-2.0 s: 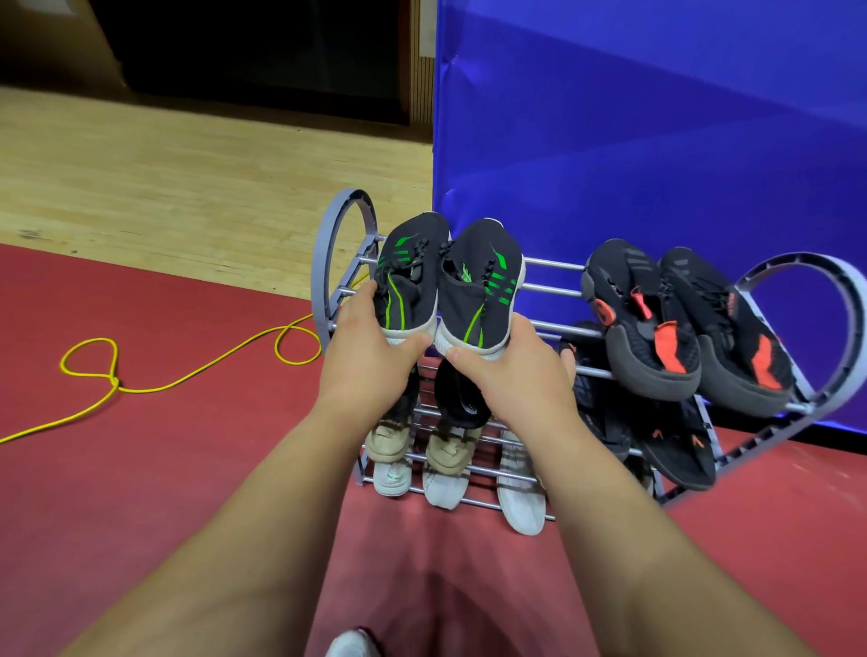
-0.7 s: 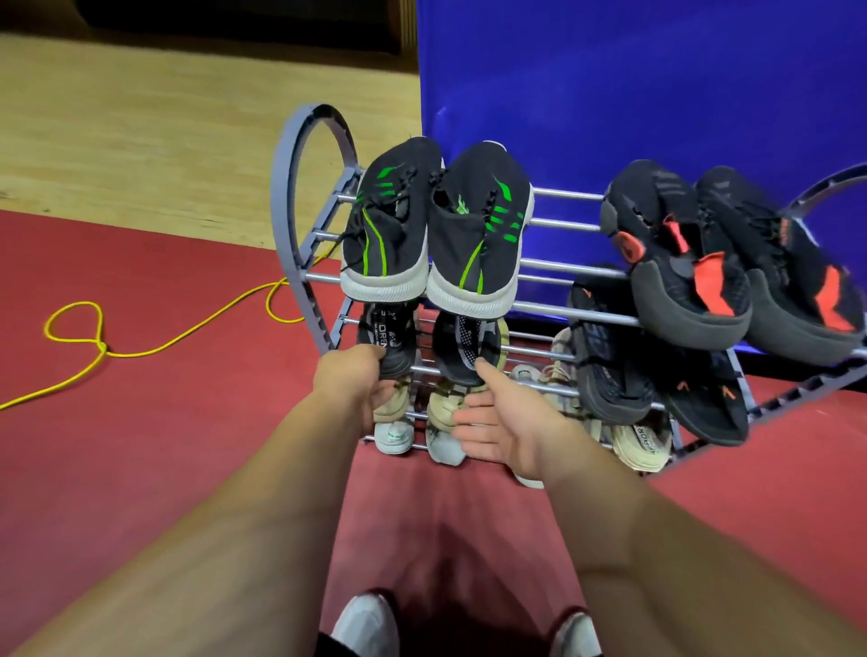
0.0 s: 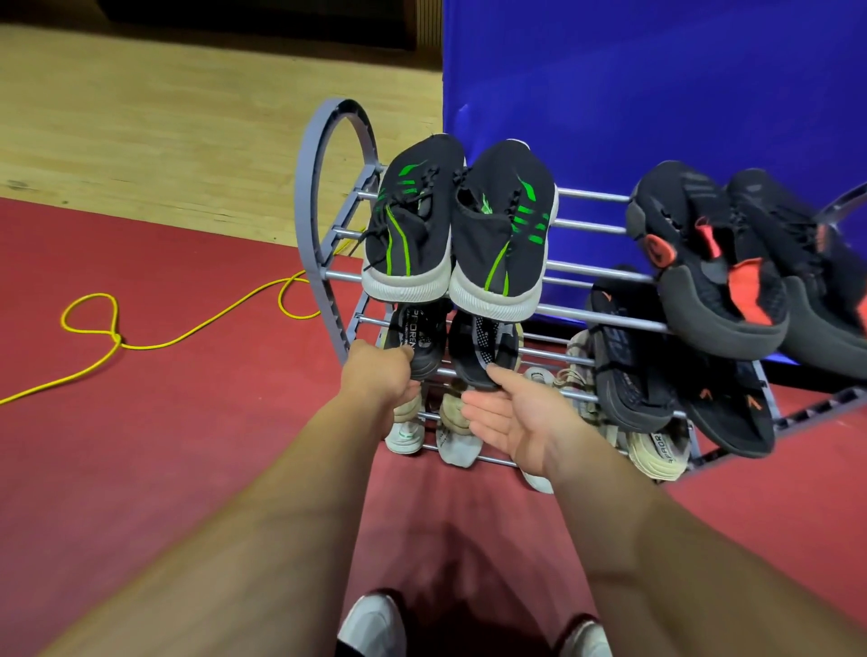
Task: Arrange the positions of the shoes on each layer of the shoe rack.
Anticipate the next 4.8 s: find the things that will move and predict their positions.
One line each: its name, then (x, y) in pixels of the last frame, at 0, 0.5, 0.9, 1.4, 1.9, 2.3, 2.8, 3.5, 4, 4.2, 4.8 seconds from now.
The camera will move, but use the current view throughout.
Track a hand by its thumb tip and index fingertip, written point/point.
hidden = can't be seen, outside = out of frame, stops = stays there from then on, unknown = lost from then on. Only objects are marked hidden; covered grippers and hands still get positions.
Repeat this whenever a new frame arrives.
black knit sneaker with white lettering: (417, 337) (420, 337) (438, 349) (439, 365) (439, 365) (439, 365) (419, 341) (415, 335) stops
black knit sneaker with white lettering: (484, 351) (511, 342) (552, 362) (566, 423) (525, 448) (495, 381) (490, 349) (492, 345) (478, 342) stops
left hand: (410, 349)/(395, 356) (407, 346)/(394, 358) (430, 384)/(419, 385) (471, 360)/(482, 385) (491, 491)/(500, 482) (488, 383)/(485, 396) (413, 347)/(395, 355) (425, 369)/(397, 346) (424, 368)/(394, 344) (424, 367)/(394, 344) (412, 361)/(387, 340)
right hand: (481, 370)/(472, 390) (518, 373)/(507, 378) (613, 398)/(599, 409) (737, 439)/(768, 478) (612, 383)/(601, 395) (515, 386)/(509, 423) (509, 364)/(506, 370) (461, 376)/(500, 356) (447, 371)/(482, 351) (444, 368)/(480, 349) (451, 380)/(484, 357)

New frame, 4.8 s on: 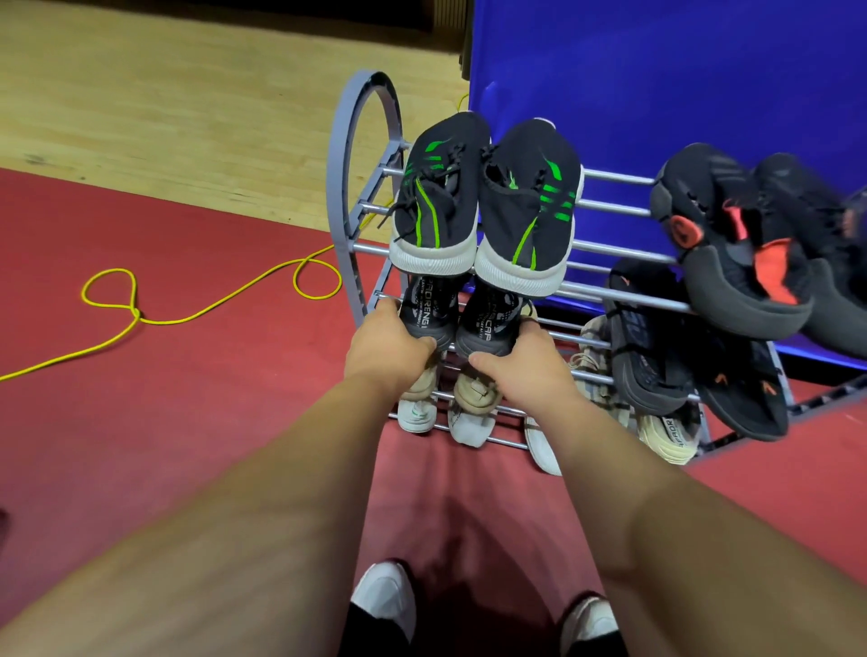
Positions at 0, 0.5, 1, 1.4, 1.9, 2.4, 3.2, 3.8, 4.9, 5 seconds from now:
black sneaker with small orange marks: (650, 341) (650, 341) (683, 366) (695, 363) (721, 369) (789, 394) (789, 394) (789, 394) (695, 362) (691, 363)
black sneaker with small orange marks: (741, 383) (741, 383) (743, 382) (740, 381) (774, 376) (800, 397) (735, 462) (775, 412) (733, 383) (741, 385)
left hand: (432, 338)/(408, 316) (583, 398)/(558, 405) (664, 407)/(633, 373) (695, 411)/(641, 371) (696, 409)/(651, 372) (647, 334)/(635, 349) (720, 504)/(712, 502) (757, 435)/(760, 442) (698, 408)/(657, 368) (698, 404)/(656, 368)
right hand: (470, 357)/(501, 336) (609, 468)/(612, 461) (775, 424)/(760, 436) (753, 412)/(725, 418) (782, 403)/(760, 398) outside/(834, 444) (856, 408)/(844, 410) (792, 454)/(741, 454) (746, 388)/(745, 380) (733, 396)/(744, 386)

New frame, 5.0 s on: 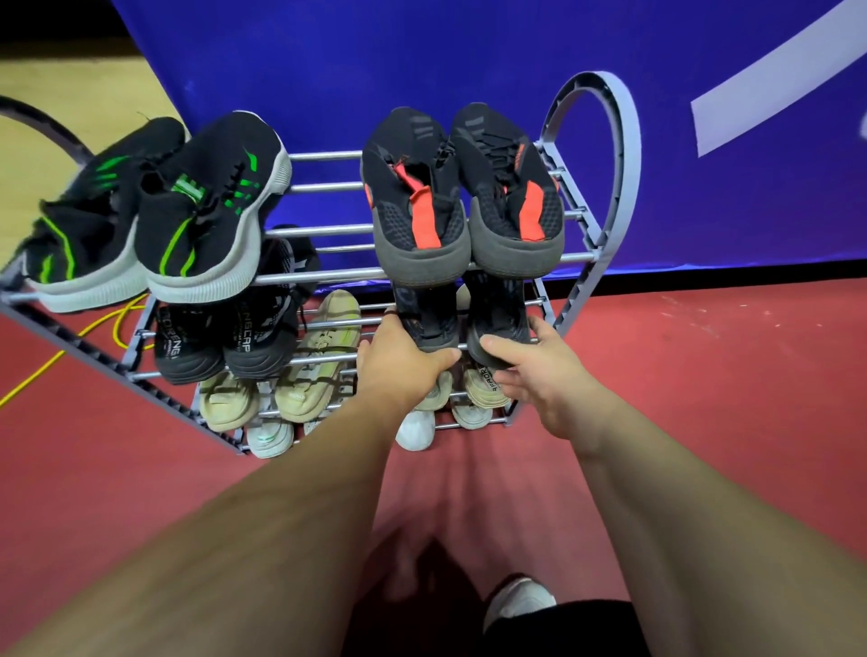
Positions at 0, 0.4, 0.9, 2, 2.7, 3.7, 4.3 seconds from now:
cream sneaker with pink panels: (435, 390) (435, 390) (435, 390) (421, 377) (366, 398) (448, 456) (518, 409)
cream sneaker with pink panels: (485, 385) (485, 385) (485, 385) (480, 372) (466, 380) (466, 380) hidden
left hand: (459, 352)/(418, 329) (461, 350)/(416, 331) (458, 363)/(417, 334) (424, 392)/(431, 399) (328, 425)/(337, 424) (364, 392)/(366, 407) (477, 399)/(475, 408)
right hand: (485, 335)/(502, 322) (509, 332)/(519, 312) (508, 325)/(519, 311) (476, 409)/(477, 411) (443, 426)/(451, 436) (454, 459)/(455, 457) (528, 401)/(519, 400)

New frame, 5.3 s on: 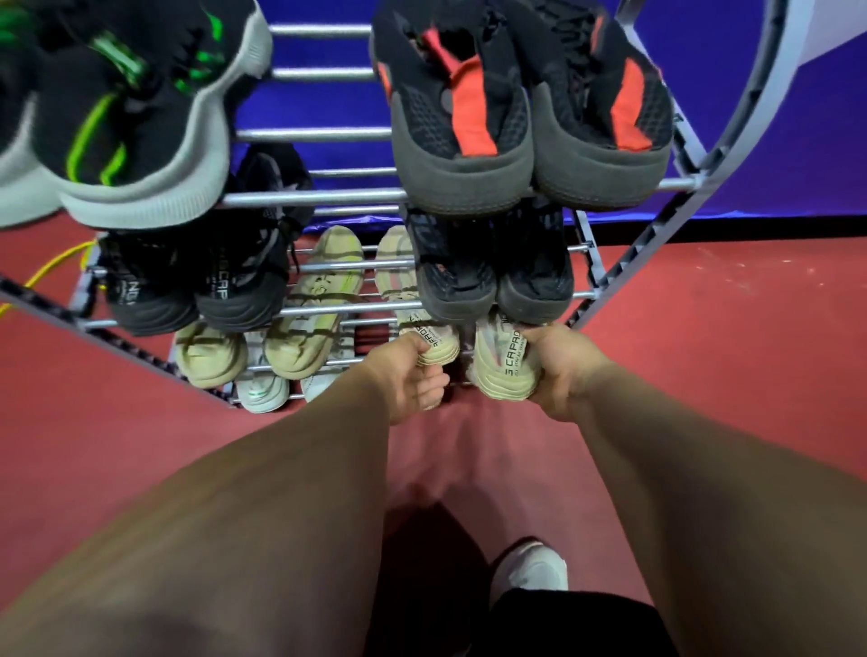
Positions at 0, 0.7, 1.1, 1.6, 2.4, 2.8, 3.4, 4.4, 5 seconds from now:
cream sneaker with pink panels: (420, 318) (441, 337) (444, 345) (446, 341) (443, 314) stops
beige sneaker: (211, 352) (211, 352) (211, 352) (211, 352) (211, 352) (211, 352) (212, 354) (215, 354) (257, 346)
beige sneaker: (316, 305) (316, 305) (316, 305) (316, 305) (316, 305) (316, 305) (295, 336) (304, 337) (330, 320)
left hand: (426, 348)/(439, 359) (434, 356)/(423, 355) (433, 358)/(424, 338) (437, 355)/(422, 336) (391, 355)/(403, 366) (250, 384)/(264, 390) (205, 361)/(214, 369) (211, 377)/(215, 369) (246, 364)/(238, 352)
right hand: (497, 340)/(495, 329) (502, 318)/(511, 323) (510, 359)/(512, 335) (511, 350)/(510, 346) (483, 392)/(496, 407) (368, 389)/(380, 402) (306, 343)/(323, 383) (301, 336)/(308, 362) (337, 334)/(347, 348)

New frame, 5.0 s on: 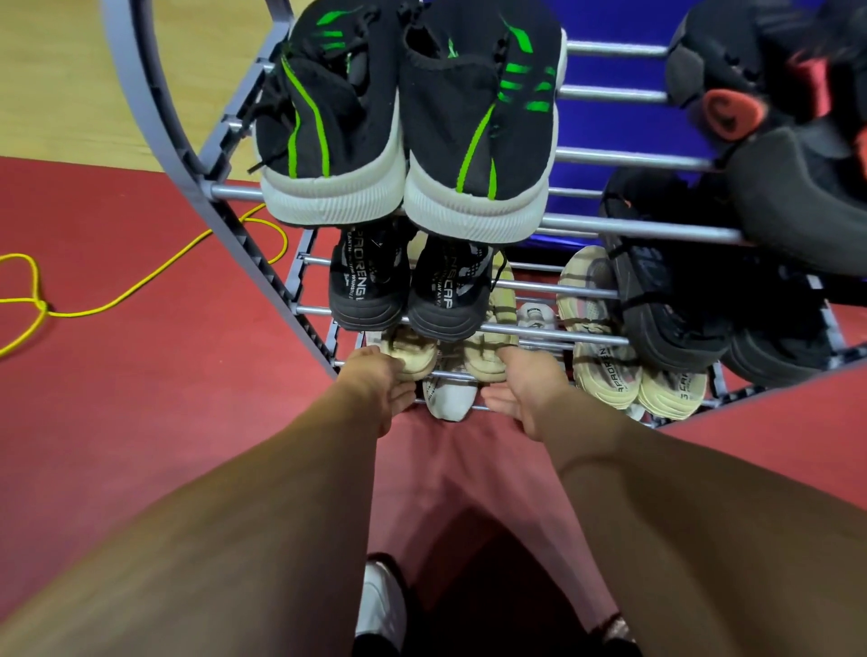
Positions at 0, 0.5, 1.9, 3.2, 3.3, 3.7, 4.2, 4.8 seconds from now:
beige sneaker: (409, 350) (393, 348) (392, 340) stops
beige sneaker: (490, 336) (456, 351) (454, 320) stops
white sneaker: (538, 329) (538, 329) (538, 329) (538, 329) (538, 329) (538, 329) (555, 383) (542, 394)
left hand: (403, 366)/(388, 351) (378, 367)/(382, 345) (384, 368)/(380, 378) (622, 525)/(630, 533) (612, 489)/(617, 497) (532, 461)/(541, 467) (569, 426)/(562, 424) (531, 445)/(530, 431)
right hand: (498, 352)/(498, 367) (462, 364)/(475, 353) (484, 394)/(487, 399) (811, 534)/(795, 532) (761, 518)/(764, 528) (640, 458)/(638, 465) (630, 447)/(620, 454) (624, 449)/(612, 455)

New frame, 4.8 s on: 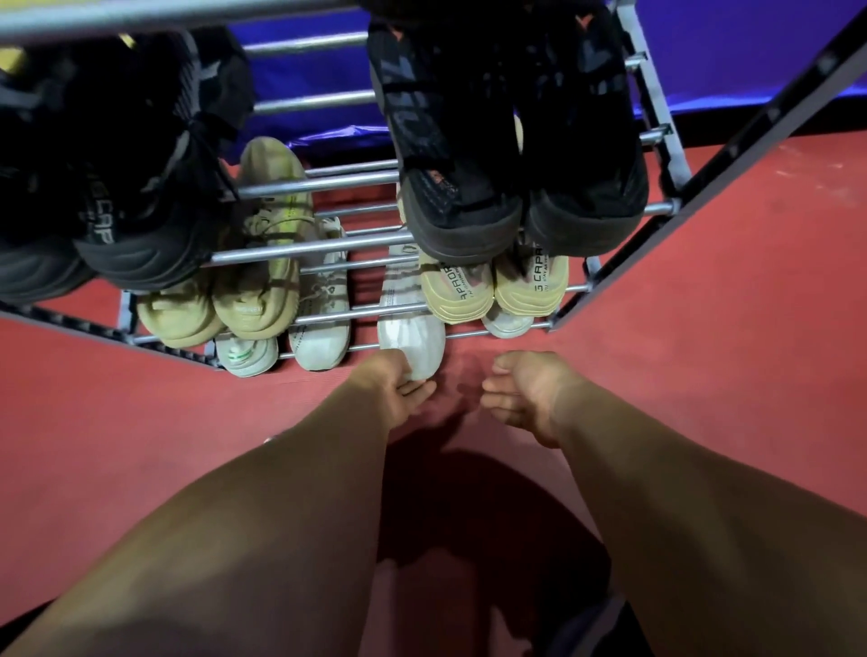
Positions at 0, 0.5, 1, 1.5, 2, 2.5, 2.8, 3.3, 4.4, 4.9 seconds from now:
white sneaker: (410, 318) (393, 379) (440, 405) (561, 380) (604, 357) (581, 348) (537, 337) (521, 340) (512, 325) (512, 326)
white sneaker: (508, 322) (508, 322) (508, 322) (508, 322) (516, 326) (472, 333) (436, 341) (446, 340) (458, 333) (455, 335)
left hand: (404, 378)/(408, 362) (319, 437)/(347, 425) (351, 419)/(387, 417) (441, 343)/(457, 355) (516, 323)/(524, 327) (458, 343)/(459, 334) (440, 361)/(419, 361) (444, 355)/(438, 351) (451, 353)/(454, 332) (437, 355)/(442, 354)
right hand: (499, 360)/(489, 369) (461, 357)/(459, 368) (498, 329)/(493, 371) (625, 393)/(615, 389) (637, 379)/(613, 384) (595, 365)/(580, 367) (543, 338)/(525, 345) (524, 352)/(523, 347) (523, 333)/(521, 321) (522, 358)/(519, 355)

